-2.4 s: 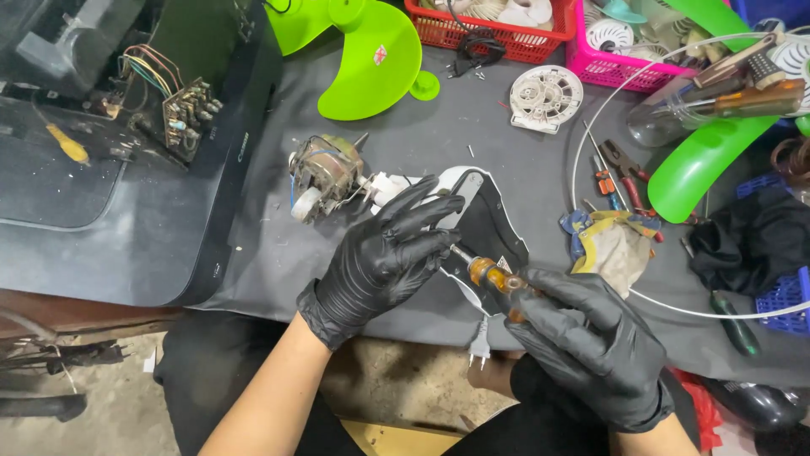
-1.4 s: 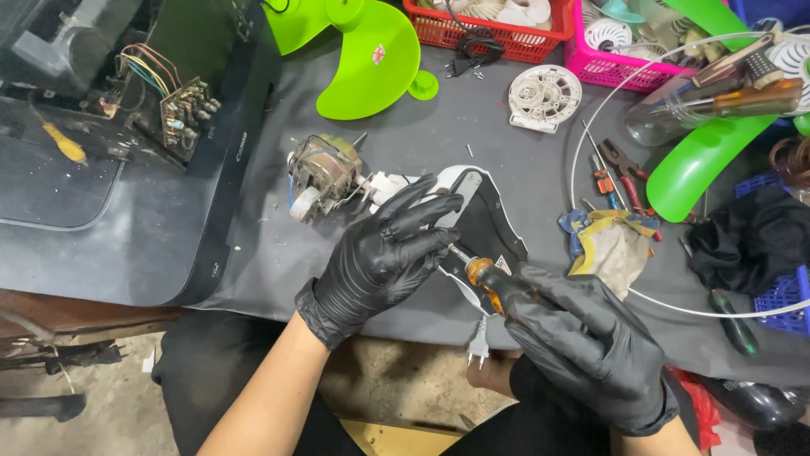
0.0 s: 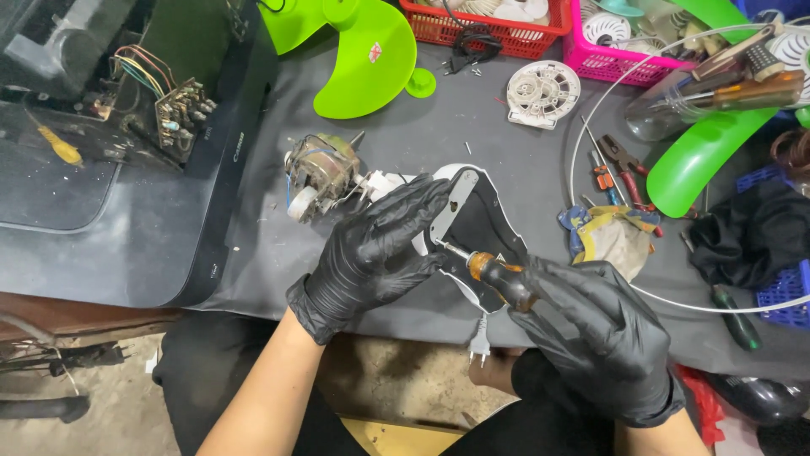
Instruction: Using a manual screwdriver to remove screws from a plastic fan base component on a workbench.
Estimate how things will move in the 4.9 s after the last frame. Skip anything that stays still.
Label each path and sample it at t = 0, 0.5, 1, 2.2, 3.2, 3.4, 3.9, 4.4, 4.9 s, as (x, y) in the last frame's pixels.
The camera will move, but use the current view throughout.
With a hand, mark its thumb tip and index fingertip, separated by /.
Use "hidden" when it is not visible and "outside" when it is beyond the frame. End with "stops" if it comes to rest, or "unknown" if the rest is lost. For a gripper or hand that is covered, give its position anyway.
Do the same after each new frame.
left hand: (442, 251)/(443, 198) (440, 248)/(442, 198) (438, 249)/(440, 202) (441, 250)/(443, 201) (441, 244)/(453, 229) stops
right hand: (463, 367)/(535, 284) (525, 292)/(509, 277) (530, 305)/(526, 283) (457, 371)/(528, 283) (466, 365)/(509, 300) (464, 362)/(504, 305) (523, 303)/(506, 282) (513, 300)/(535, 276) (515, 301)/(526, 271)

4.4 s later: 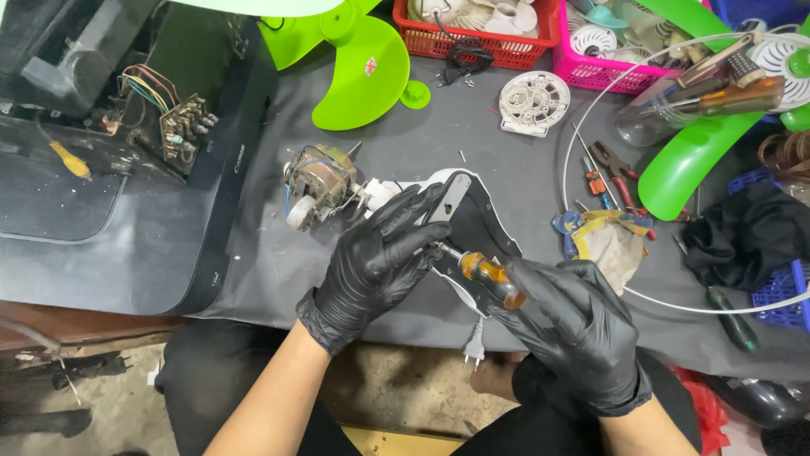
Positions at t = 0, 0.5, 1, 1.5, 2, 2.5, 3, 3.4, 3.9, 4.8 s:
amber-handled screwdriver: (483, 272) (484, 271) (483, 271) (477, 276) (547, 242) (536, 227) (510, 247) (499, 249) (496, 251) (495, 238)
left hand: (436, 245)/(448, 225) (435, 243)/(446, 231) (435, 245)/(446, 232) (434, 244)/(446, 227) (439, 242)/(445, 236) (450, 254)/(453, 212) (451, 260)/(439, 188) (451, 254)/(439, 190) (446, 261)/(437, 192) (449, 265)/(439, 191)
right hand: (505, 301)/(524, 277) (507, 302)/(515, 272) (467, 354)/(503, 264) (477, 306)/(514, 274) (575, 254)/(580, 234) (543, 247)/(563, 218) (525, 261)/(544, 226) (517, 266)/(533, 229) (513, 269)/(516, 239) (505, 251)/(506, 224)

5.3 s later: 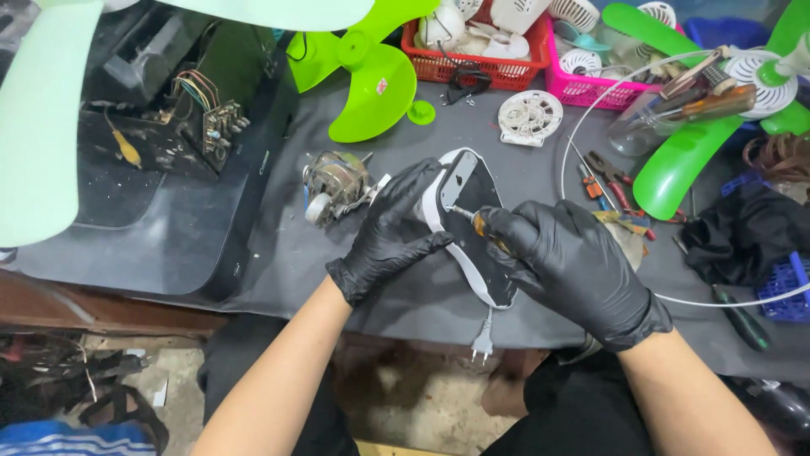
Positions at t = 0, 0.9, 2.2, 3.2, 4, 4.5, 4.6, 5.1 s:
right hand: (498, 241)/(488, 219) (504, 234)/(501, 200) (508, 242)/(506, 209) (498, 231)/(500, 208) (503, 232)/(493, 208) (517, 240)/(510, 184) (512, 242)/(514, 198) (507, 241)/(500, 208)

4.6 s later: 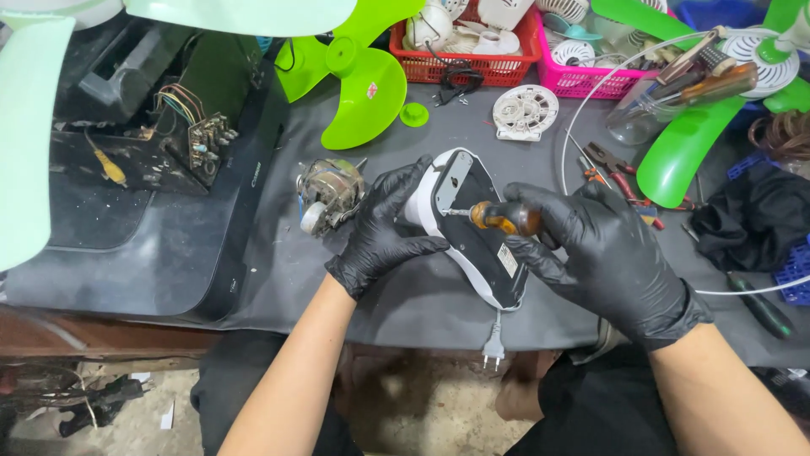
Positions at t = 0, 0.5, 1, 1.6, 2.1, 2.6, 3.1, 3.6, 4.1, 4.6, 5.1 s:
amber-handled screwdriver: (494, 215) (492, 217) (490, 218) (490, 213) (490, 214) (484, 228) (490, 220) (496, 216) (492, 222) stops
right hand: (514, 238)/(513, 192) (508, 238)/(499, 203) (503, 237)/(501, 196) (515, 232)/(506, 189) (511, 232)/(504, 201) (494, 241)/(506, 217) (513, 241)/(505, 204) (515, 236)/(502, 204) (496, 231)/(490, 213) (508, 240)/(499, 211) (498, 237)/(502, 208)

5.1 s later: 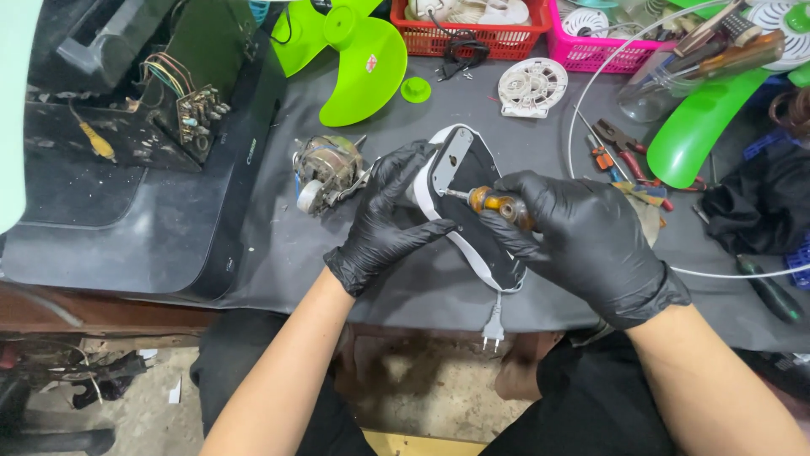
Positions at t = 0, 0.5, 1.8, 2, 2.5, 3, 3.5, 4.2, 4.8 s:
left hand: (453, 223)/(431, 152) (454, 221)/(430, 151) (454, 221)/(430, 148) (454, 218)/(430, 147) (455, 220)/(431, 147) (450, 220)/(431, 151) (445, 218)/(429, 150) (460, 195)/(451, 175) (461, 198)/(461, 180)
right hand: (497, 217)/(502, 187) (502, 215)/(495, 179) (510, 214)/(500, 174) (510, 214)/(516, 168) (511, 210)/(508, 172) (525, 216)/(515, 172) (513, 230)/(498, 181) (510, 211)/(501, 167) (517, 220)/(508, 173)

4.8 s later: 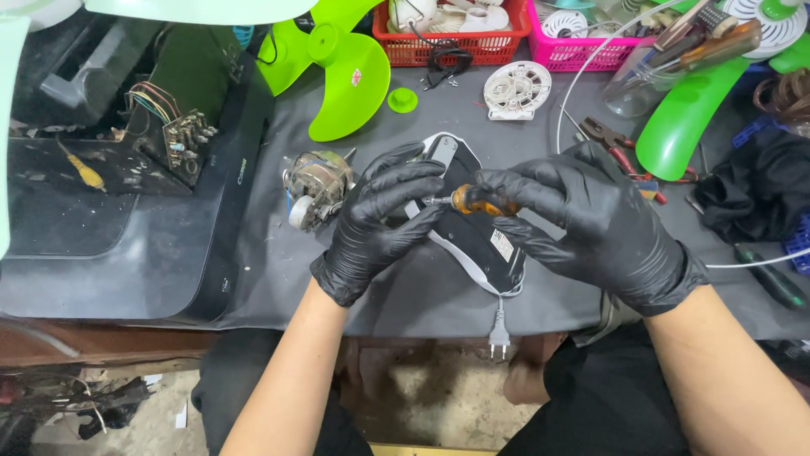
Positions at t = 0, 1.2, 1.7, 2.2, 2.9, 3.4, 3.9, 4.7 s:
left hand: (444, 204)/(442, 186) (438, 205)/(427, 208) (442, 201)/(439, 198) (440, 195)/(432, 201) (442, 193)/(437, 195) (440, 193)/(435, 198) (438, 194)/(439, 192) (435, 202)/(435, 198)
right hand: (499, 223)/(485, 177) (493, 220)/(491, 187) (497, 224)/(493, 165) (491, 209)/(498, 172) (487, 208)/(499, 160) (497, 201)/(499, 166) (510, 219)/(488, 162) (485, 219)/(482, 184)

